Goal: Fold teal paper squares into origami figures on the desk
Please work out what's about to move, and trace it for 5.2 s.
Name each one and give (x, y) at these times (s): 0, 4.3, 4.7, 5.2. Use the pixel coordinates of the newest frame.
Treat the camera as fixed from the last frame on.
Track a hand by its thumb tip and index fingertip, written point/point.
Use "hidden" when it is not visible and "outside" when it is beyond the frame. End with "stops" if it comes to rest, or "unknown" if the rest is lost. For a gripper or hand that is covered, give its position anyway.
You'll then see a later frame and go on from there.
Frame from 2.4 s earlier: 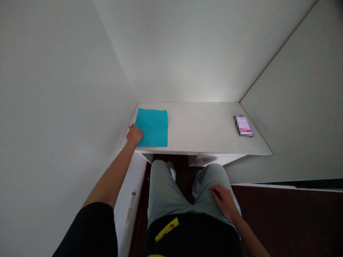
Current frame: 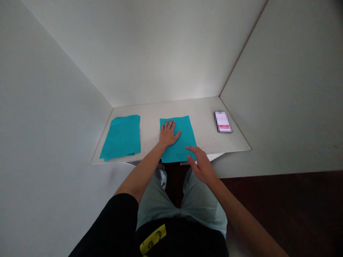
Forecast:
teal paper sheet: (178, 138) (173, 131) (174, 143) (176, 147)
left hand: (180, 131)/(175, 121) (170, 147)/(167, 134) (161, 169)/(166, 151) (155, 162)/(164, 156)
right hand: (188, 157)/(185, 148) (186, 158)/(185, 143) (191, 162)/(184, 148) (197, 160)/(188, 156)

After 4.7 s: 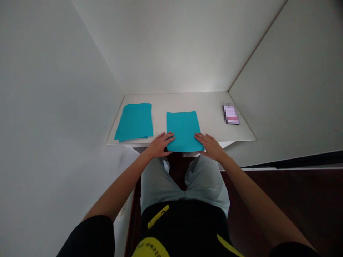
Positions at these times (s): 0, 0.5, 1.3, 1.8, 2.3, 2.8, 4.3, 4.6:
left hand: (171, 153)/(176, 138) (166, 147)/(174, 143) (171, 133)/(168, 122) (184, 131)/(182, 121) (185, 132)/(177, 119) (183, 129)/(175, 118) (179, 129)/(176, 119) (183, 136)/(184, 127)
right hand: (200, 149)/(193, 136) (205, 147)/(197, 143) (199, 131)/(205, 118) (189, 133)/(186, 129) (186, 128)/(188, 121) (191, 130)/(194, 120) (203, 128)/(201, 127) (197, 133)/(192, 127)

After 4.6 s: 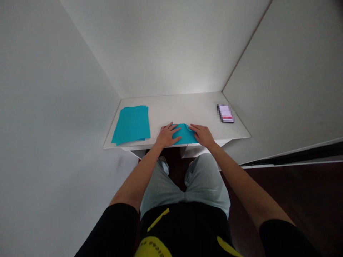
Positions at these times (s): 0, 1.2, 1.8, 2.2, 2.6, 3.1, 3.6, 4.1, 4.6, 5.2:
left hand: (180, 137)/(181, 128) (184, 132)/(183, 125) (190, 132)/(188, 123) (184, 135)/(185, 127) (181, 141)/(183, 136) (178, 135)/(180, 129) (182, 139)/(181, 130) (182, 139)/(181, 129) (178, 137)/(183, 130) (175, 134)/(180, 135)
right hand: (194, 133)/(189, 127) (191, 146)/(192, 132) (190, 144)/(195, 133) (190, 135)/(191, 128) (186, 137)/(183, 128) (191, 138)/(188, 137) (187, 130)/(189, 125) (187, 142)/(186, 132) (192, 144)/(193, 132) (184, 140)/(183, 130)

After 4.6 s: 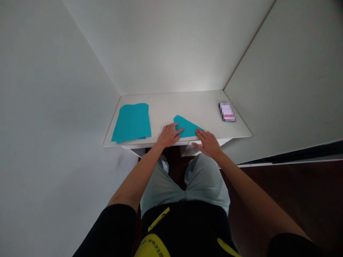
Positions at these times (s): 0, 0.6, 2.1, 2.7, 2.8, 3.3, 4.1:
teal paper sheet: (186, 128) (184, 135) (185, 129) (185, 131) (185, 134) (185, 127) (180, 129)
left hand: (179, 135)/(183, 129) (175, 133)/(181, 133) (177, 132)/(182, 129) (178, 143)/(176, 129) (175, 144)/(179, 134) (172, 128)/(170, 128) (168, 135)/(166, 129)
right hand: (193, 143)/(194, 131) (185, 138)/(184, 128) (190, 138)/(192, 127) (192, 142)/(196, 128) (195, 142)/(195, 131) (200, 125)/(200, 126) (174, 139)/(172, 132)

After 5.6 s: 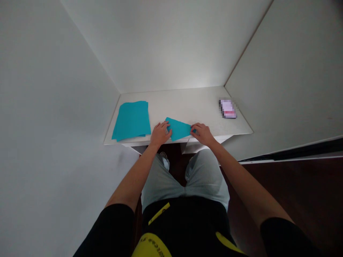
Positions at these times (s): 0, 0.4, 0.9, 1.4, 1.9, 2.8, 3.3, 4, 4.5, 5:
teal paper sheet: (178, 128) (179, 127) (181, 130) (181, 131) (181, 132) (183, 134) (181, 127) (181, 129) (183, 128) (183, 128)
left hand: (170, 130)/(171, 125) (170, 128)/(171, 127) (169, 131)/(167, 123) (169, 131)/(171, 125) (172, 141)/(175, 130) (172, 139)/(174, 134) (169, 128)/(168, 126) (171, 141)/(174, 135) (179, 138)/(182, 129) (182, 138)/(183, 124)
right hand: (191, 132)/(191, 132) (192, 126)/(191, 126) (193, 126)/(192, 121) (193, 126)/(191, 124) (185, 136)/(182, 130) (190, 140)/(193, 127) (195, 130)/(196, 131) (190, 137)/(191, 128) (190, 127)/(189, 119) (187, 123)/(187, 115)

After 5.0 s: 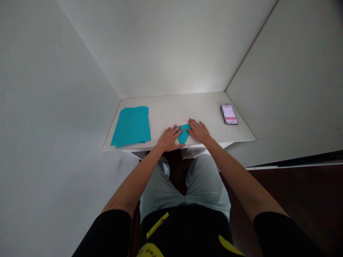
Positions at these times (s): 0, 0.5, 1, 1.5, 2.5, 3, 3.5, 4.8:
left hand: (183, 145)/(184, 130) (179, 144)/(181, 132) (173, 141)/(174, 140) (180, 143)/(178, 137) (175, 135)/(178, 130) (181, 139)/(184, 131) (182, 142)/(183, 130) (175, 136)/(174, 136)
right hand: (187, 129)/(187, 120) (191, 134)/(191, 125) (194, 142)/(193, 138) (195, 133)/(194, 129) (193, 132)/(187, 129) (187, 136)/(183, 132) (184, 140)/(182, 132) (188, 134)/(187, 135)

